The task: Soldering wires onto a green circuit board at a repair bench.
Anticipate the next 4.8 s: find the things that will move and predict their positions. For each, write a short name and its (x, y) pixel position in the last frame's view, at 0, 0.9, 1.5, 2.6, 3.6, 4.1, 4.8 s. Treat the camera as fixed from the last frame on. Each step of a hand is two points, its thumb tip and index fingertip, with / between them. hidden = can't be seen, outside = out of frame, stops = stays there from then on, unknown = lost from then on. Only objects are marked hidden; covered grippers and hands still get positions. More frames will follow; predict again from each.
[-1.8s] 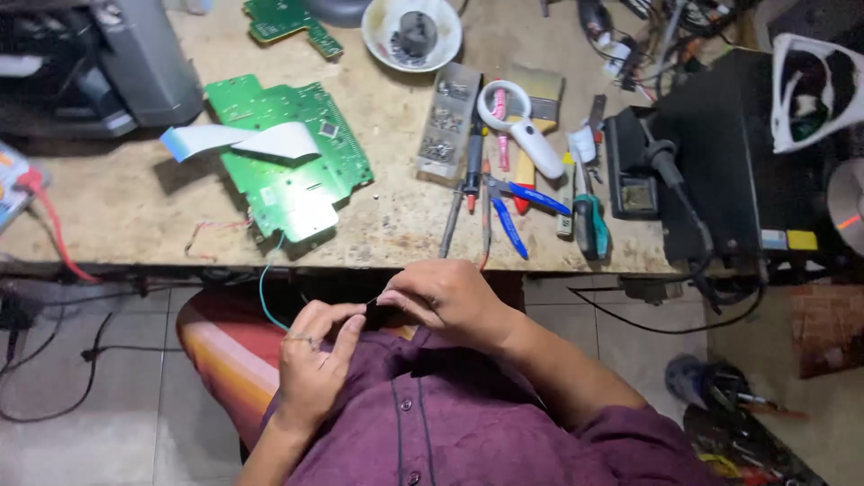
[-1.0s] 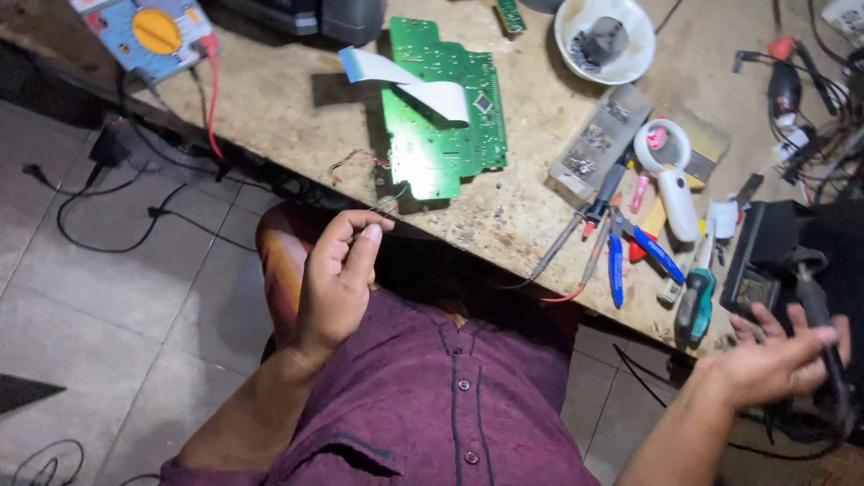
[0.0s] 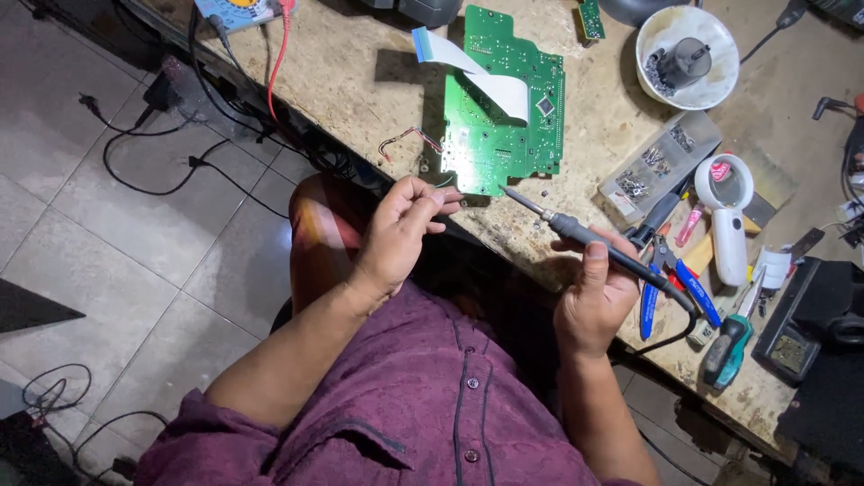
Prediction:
grey and black soldering iron: (583, 235) (568, 211) (561, 209) (564, 211) (564, 212) (566, 233) (539, 246)
left hand: (441, 193)/(437, 206) (442, 199)/(438, 212) (452, 202)/(445, 215) stops
right hand: (600, 244)/(594, 230) (590, 207)/(577, 205) (582, 203)/(571, 205) (587, 208)/(576, 205) (587, 210)/(577, 206) (585, 238)/(588, 229) (545, 253)/(556, 247)

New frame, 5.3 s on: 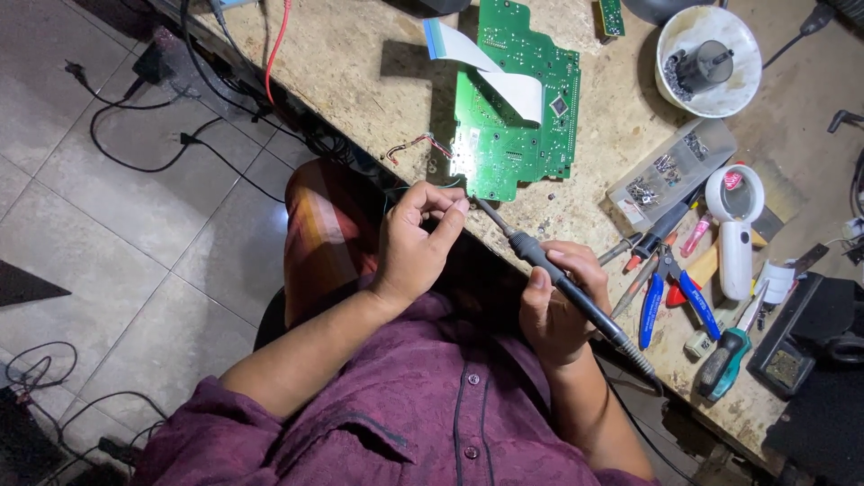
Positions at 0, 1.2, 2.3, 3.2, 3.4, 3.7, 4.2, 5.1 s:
grey and black soldering iron: (543, 262) (582, 273) outside (863, 374) stops
blue-handled flush cutters: (670, 279) (670, 279) (670, 279) (746, 304) (642, 253) (553, 197) (538, 196) (536, 208)
left hand: (464, 204)/(455, 213) (466, 203)/(457, 212) (467, 224)/(458, 231) (453, 217)/(449, 230) (452, 215)/(449, 228) (457, 211)/(451, 226) (459, 210)/(452, 225) (474, 202)/(440, 231)
right hand: (534, 268)/(552, 257) (586, 289)/(597, 275) (851, 376)/outside (749, 336)/(741, 297) (644, 277)/(630, 266) (550, 227)/(583, 208) (543, 223)/(571, 201) (536, 231)/(569, 218)

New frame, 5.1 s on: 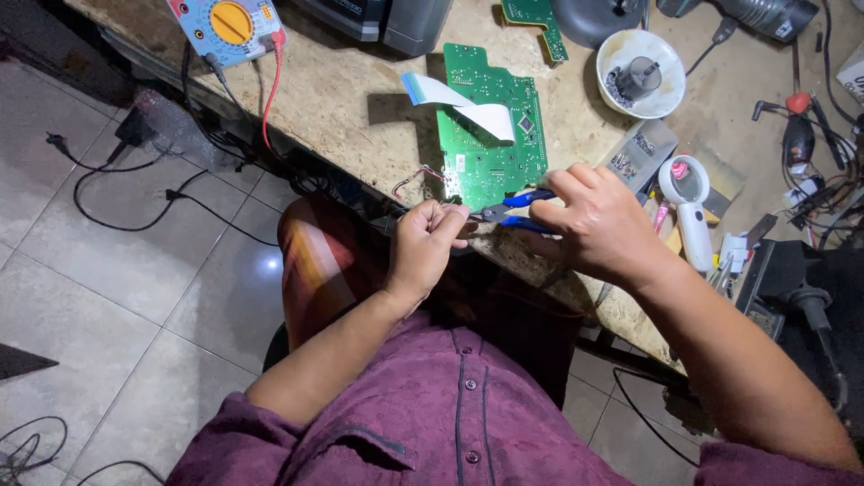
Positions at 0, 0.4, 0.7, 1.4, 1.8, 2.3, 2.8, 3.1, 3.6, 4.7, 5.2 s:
blue-handled flush cutters: (518, 212) (517, 215) (513, 224) (508, 233) (501, 237) (539, 259) (689, 301) (701, 299) (713, 307) stops
multimeter probe with red lead: (622, 263) (622, 263) (622, 263) (622, 263) (622, 263) (622, 263) (622, 263) (622, 263) (622, 263) (662, 300) (683, 341)
left hand: (464, 214)/(437, 242) (464, 210)/(441, 239) (464, 210)/(441, 240) (462, 206)/(437, 236) (466, 209)/(436, 232) (473, 209)/(441, 237) (457, 206)/(425, 228) (445, 219)/(441, 242) (437, 254)/(427, 252) (551, 255)/(549, 245) (586, 258)/(584, 265)
right hand: (521, 232)/(548, 216) (515, 231)/(541, 223) (509, 240)/(531, 235) (505, 248)/(523, 247) (496, 252)/(519, 256) (530, 269)/(545, 277) (662, 308)/(681, 320) (675, 299)/(697, 308) (634, 276)/(637, 269) (632, 310)/(645, 288) (674, 337)/(693, 307)

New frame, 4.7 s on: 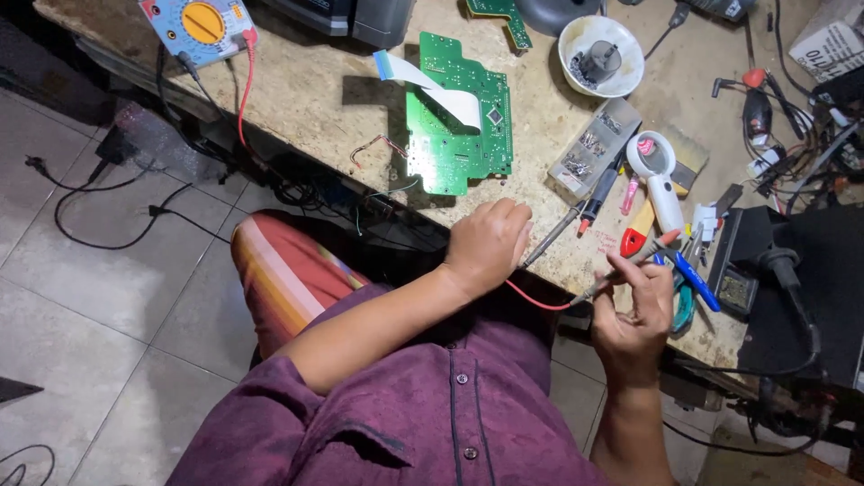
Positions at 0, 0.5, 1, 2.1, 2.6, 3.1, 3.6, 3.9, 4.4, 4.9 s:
grey and black soldering iron: (790, 282) (790, 282) (790, 282) (792, 278) (812, 359) (826, 356) (653, 183) (550, 178) (526, 196) (524, 196)
multimeter probe with red lead: (632, 262) (655, 299) (632, 280) (606, 254) stops
multimeter probe with black lead: (553, 234) (562, 232) (570, 230) (576, 249) (576, 249) (576, 249) (576, 249) hidden hidden hidden
silver solder wire: hidden hidden hidden hidden hidden (457, 273) (423, 193) (415, 178) (418, 182) (417, 189)
left hand: (526, 230)/(523, 221) (559, 230)/(558, 237) (567, 235)/(576, 243) (368, 259)/(369, 262) (384, 261)/(367, 262) (428, 291)/(425, 279) (393, 203)/(405, 190) (396, 183)/(395, 178) (415, 184)/(406, 185) (420, 187)/(414, 185)
right hand: (605, 274)/(613, 250) (644, 292)/(660, 264) (627, 252)/(639, 237) (816, 300)/(819, 286) (862, 397)/(852, 378) outside (659, 206)/(677, 195) (583, 174)/(573, 169) (554, 184)/(547, 182) (553, 183)/(548, 182)

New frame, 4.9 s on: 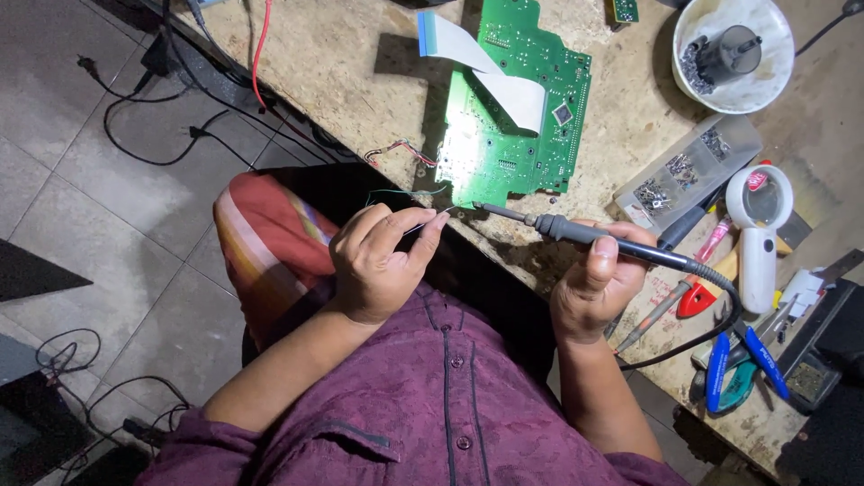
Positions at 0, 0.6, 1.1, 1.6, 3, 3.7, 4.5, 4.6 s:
grey and black soldering iron: (572, 232) (570, 234) (569, 234) (579, 236) (582, 235) (596, 240) stops
silver solder wire: (436, 216) (431, 220) (429, 216) (426, 223) (441, 221) (454, 223) stops
left hand: (441, 213)/(434, 212) (438, 215)/(432, 215) (434, 213)/(423, 214) (451, 211)/(436, 218) (469, 208)/(452, 211) (479, 211)/(463, 214) stops
right hand: (613, 236)/(608, 227) (608, 237)/(603, 226) (610, 236)/(605, 225) (622, 239)/(619, 233) (624, 241)/(618, 233) (640, 246)/(631, 235) stops

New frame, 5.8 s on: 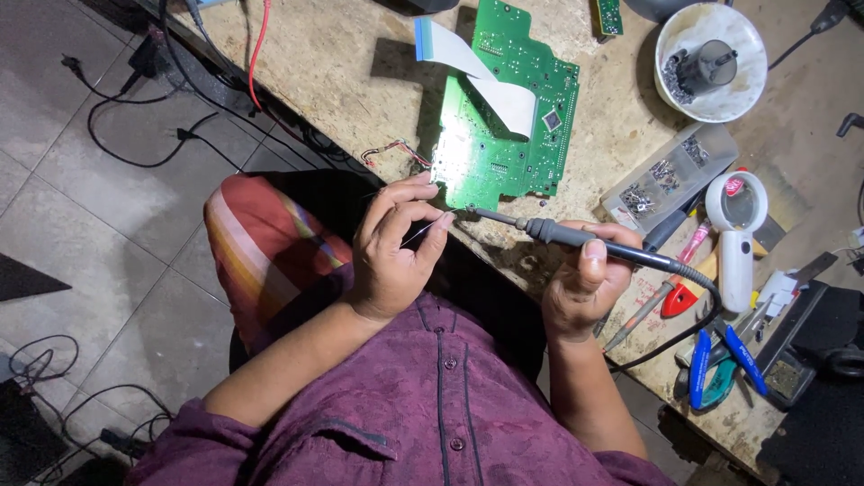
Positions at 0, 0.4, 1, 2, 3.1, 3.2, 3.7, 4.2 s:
left hand: (453, 210)/(438, 218) (452, 211)/(439, 217) (453, 211)/(440, 217) (455, 211)/(441, 216) (468, 215)/(452, 218) (469, 216)/(454, 218) (471, 214)/(458, 216) (466, 212)/(455, 211)

